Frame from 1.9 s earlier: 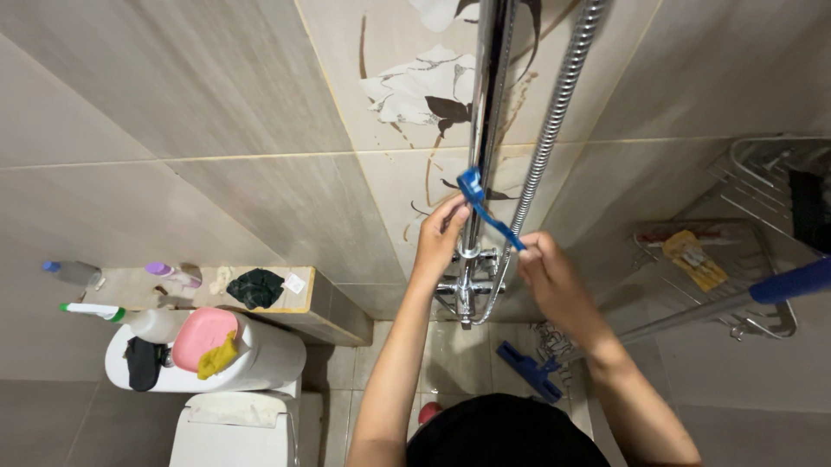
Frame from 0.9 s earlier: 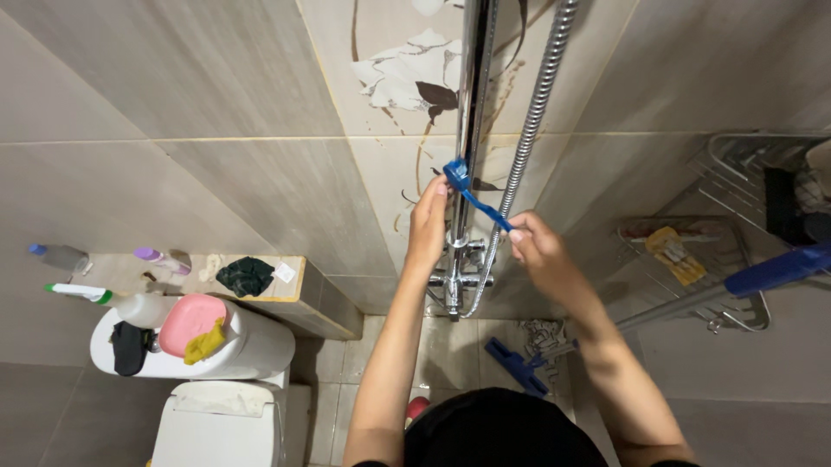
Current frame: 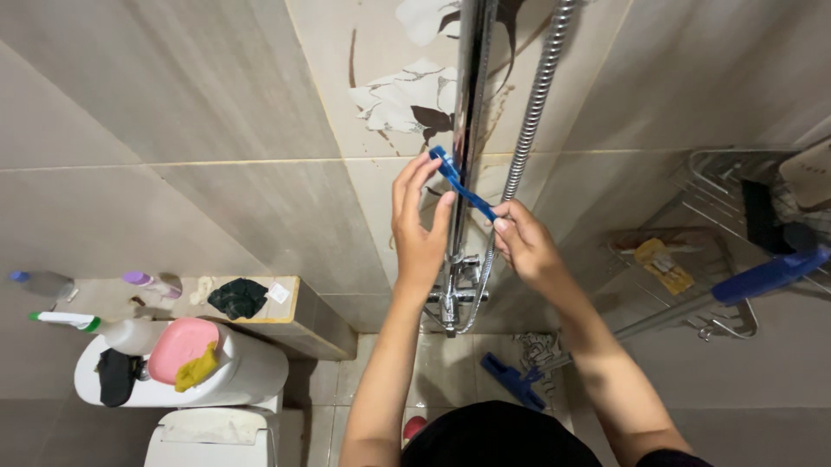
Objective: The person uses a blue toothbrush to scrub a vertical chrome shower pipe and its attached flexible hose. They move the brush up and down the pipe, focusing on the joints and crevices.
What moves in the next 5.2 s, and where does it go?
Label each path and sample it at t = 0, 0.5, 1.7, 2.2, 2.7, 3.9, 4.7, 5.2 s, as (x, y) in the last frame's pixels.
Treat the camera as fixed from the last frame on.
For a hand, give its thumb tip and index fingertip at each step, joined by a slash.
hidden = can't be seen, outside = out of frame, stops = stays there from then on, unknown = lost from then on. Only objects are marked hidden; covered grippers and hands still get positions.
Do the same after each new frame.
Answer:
blue toothbrush: (469, 196) (472, 193) (482, 180) (483, 190) (481, 194) (482, 171) (478, 160) (495, 144)
left hand: (448, 194)/(435, 163) (459, 191)/(436, 152) (457, 181)/(433, 147) (464, 196)/(433, 156) (464, 191)/(428, 158) (465, 198)/(464, 174) (458, 199)/(455, 172) (449, 158)/(442, 125)
right hand: (497, 221)/(490, 226) (499, 226)/(490, 227) (520, 206)/(512, 192) (520, 217)/(511, 201) (519, 213)/(513, 199) (518, 203)/(521, 197) (520, 186)/(530, 187) (552, 172)/(562, 179)

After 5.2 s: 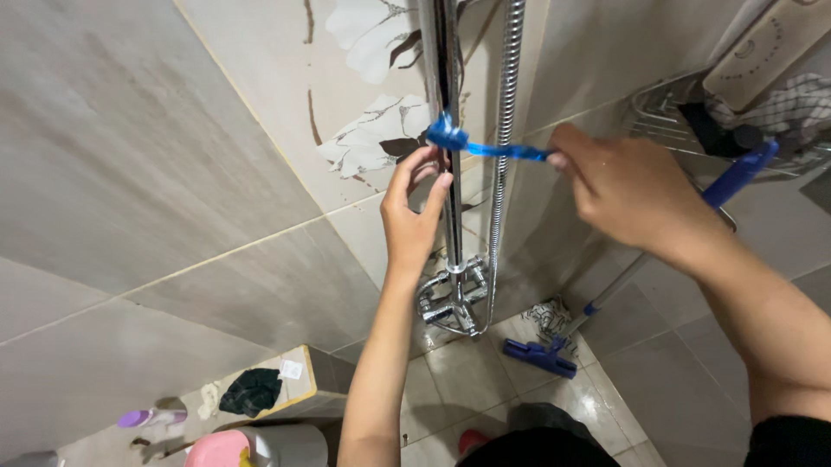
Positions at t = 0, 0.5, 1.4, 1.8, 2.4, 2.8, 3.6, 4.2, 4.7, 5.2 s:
blue toothbrush: (495, 150) (497, 145) (506, 128) (490, 159) (494, 146) (490, 140) (511, 128) (499, 117) (507, 93) (503, 101)
left hand: (449, 177)/(431, 149) (447, 173)/(442, 156) (446, 179)/(438, 164) (446, 194)/(413, 168) (451, 174)/(419, 148) (454, 147)/(421, 128) (460, 144)/(422, 124) (461, 140)/(438, 117) (463, 136)/(449, 118) (461, 120)/(447, 102)
right hand: (560, 159)/(569, 162) (551, 126)/(548, 119) (569, 121)/(569, 113) (541, 148)/(542, 143) (563, 146)/(562, 136) (567, 161)/(554, 143) (609, 170)/(514, 129) (586, 143)/(496, 119) (597, 122)/(521, 97) (609, 111)/(512, 110)

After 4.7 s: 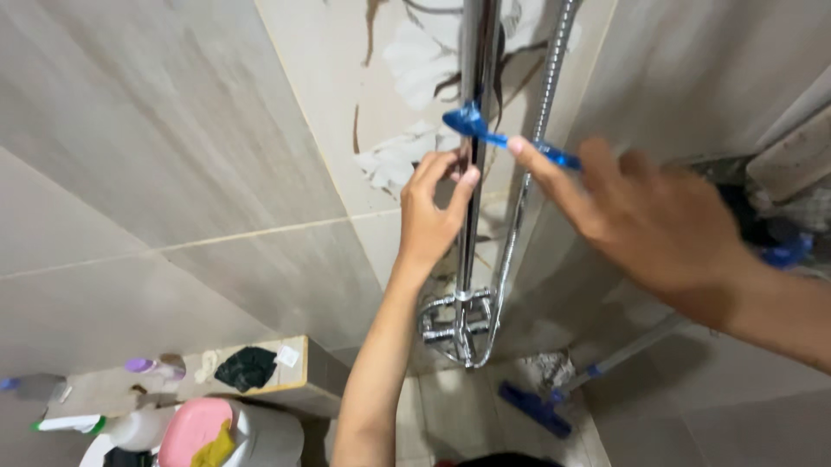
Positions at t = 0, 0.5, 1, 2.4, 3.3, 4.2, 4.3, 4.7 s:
blue toothbrush: (513, 143) (511, 149) (513, 140) (532, 114) (534, 93) (545, 61) (548, 37) (552, 24)
left hand: (474, 172)/(465, 154) (474, 158)/(464, 140) (475, 159)/(462, 146) (474, 158)/(465, 144) (476, 133)/(467, 111) (473, 134)/(468, 130) stops
right hand: (594, 184)/(524, 149) (609, 176)/(517, 159) (607, 161)/(521, 148) (617, 133)/(541, 118) (623, 104)/(534, 92) (635, 88)/(548, 66) (641, 65)/(552, 38) (643, 61)/(552, 23)

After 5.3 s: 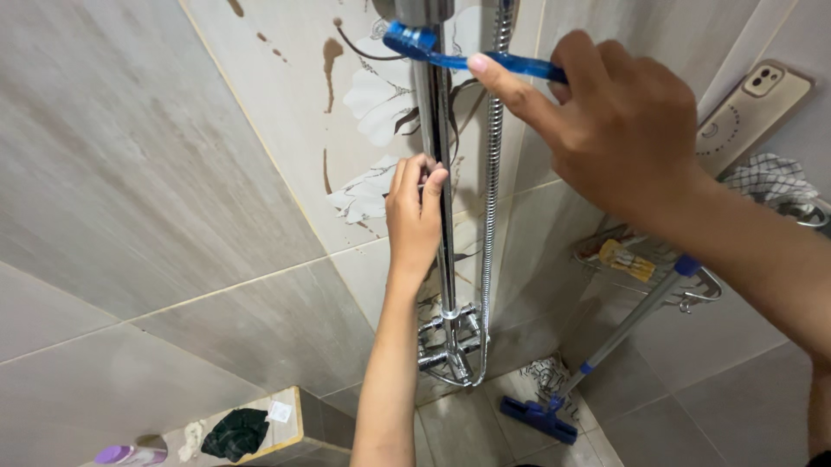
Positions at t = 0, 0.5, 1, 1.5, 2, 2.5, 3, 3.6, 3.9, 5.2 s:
blue toothbrush: (478, 62) (476, 78) (488, 113) (481, 172) (469, 235) (476, 272) (473, 296) (483, 321) (484, 358) (439, 361)
left hand: (443, 169)/(433, 165) (440, 174)/(432, 169) (434, 183)/(432, 172) (439, 220)/(427, 201) (408, 242)/(405, 253) (423, 275)/(416, 258) (427, 290)/(416, 272) (433, 320)/(431, 303) (430, 327)/(433, 309) (428, 331)/(433, 311)
right hand: (559, 72)/(478, 59) (540, 89)/(471, 75) (560, 129)/(486, 110) (537, 185)/(479, 169) (524, 246)/(466, 234) (526, 281)/(475, 273) (523, 312)/(474, 298) (529, 339)/(484, 318) (488, 376)/(482, 372) (431, 373)/(434, 358)

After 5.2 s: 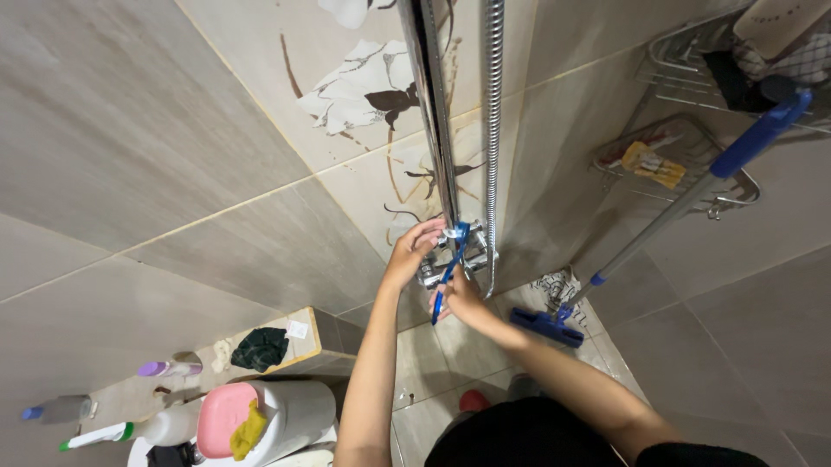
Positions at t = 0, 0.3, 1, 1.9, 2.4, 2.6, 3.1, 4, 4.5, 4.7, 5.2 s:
blue toothbrush: (448, 271) (449, 270) (446, 260) (449, 256) (450, 244) (444, 245) (444, 251) (452, 226) (448, 212) (445, 226) (450, 218)
left hand: (435, 243)/(439, 222) (436, 237)/(440, 219) (443, 218)/(440, 199) (442, 214)/(439, 200) (442, 216)/(441, 201) (438, 203)/(432, 184) (439, 200)/(432, 182) (429, 187)/(428, 164) (429, 181)/(430, 165) (430, 180)/(432, 165) (435, 168)/(427, 146)
right hand: (441, 282)/(443, 268) (441, 283)/(443, 267) (442, 282)/(442, 258) (442, 269)/(445, 248) (440, 261)/(443, 251) (435, 264)/(439, 253) (436, 271)/(437, 256) (445, 244)/(444, 228) (438, 234)/(437, 220) (436, 249)/(435, 233) (440, 238)/(439, 222)

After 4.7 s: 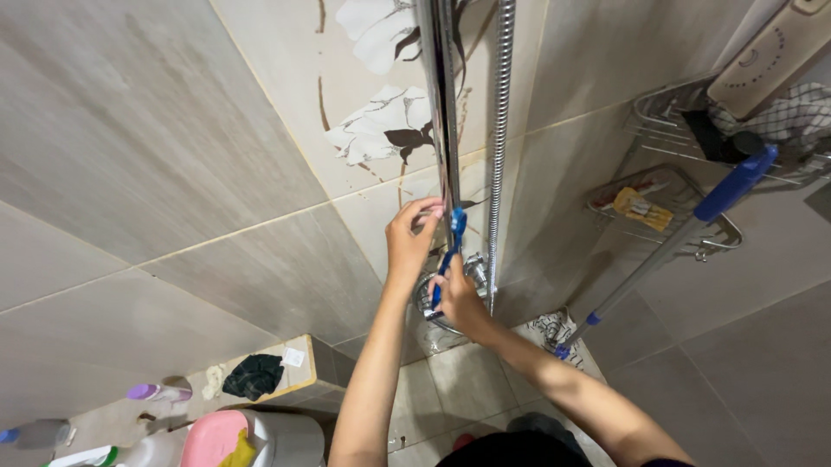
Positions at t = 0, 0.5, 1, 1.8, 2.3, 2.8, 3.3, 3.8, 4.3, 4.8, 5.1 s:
blue toothbrush: (448, 257) (453, 249) (453, 234) (452, 232) (449, 224) (447, 221) (447, 222) (450, 210) (450, 191) (440, 183) (438, 181)
left hand: (437, 212)/(439, 198) (442, 201)/(436, 181) (445, 201)/(438, 181) (441, 193)/(435, 172) (437, 187)/(434, 168) (436, 184)/(437, 168) (438, 176)/(433, 155) (440, 176)/(435, 156) (437, 171)/(427, 146) (432, 143)/(422, 114) (425, 141)/(423, 119)
right hand: (439, 278)/(439, 263) (444, 268)/(443, 252) (444, 255)/(441, 240) (444, 254)/(445, 243) (443, 246)/(442, 234) (438, 242)/(435, 229) (436, 243)/(435, 232) (441, 230)/(440, 220) (444, 217)/(443, 206) (434, 210)/(431, 199) (431, 213)/(430, 199)

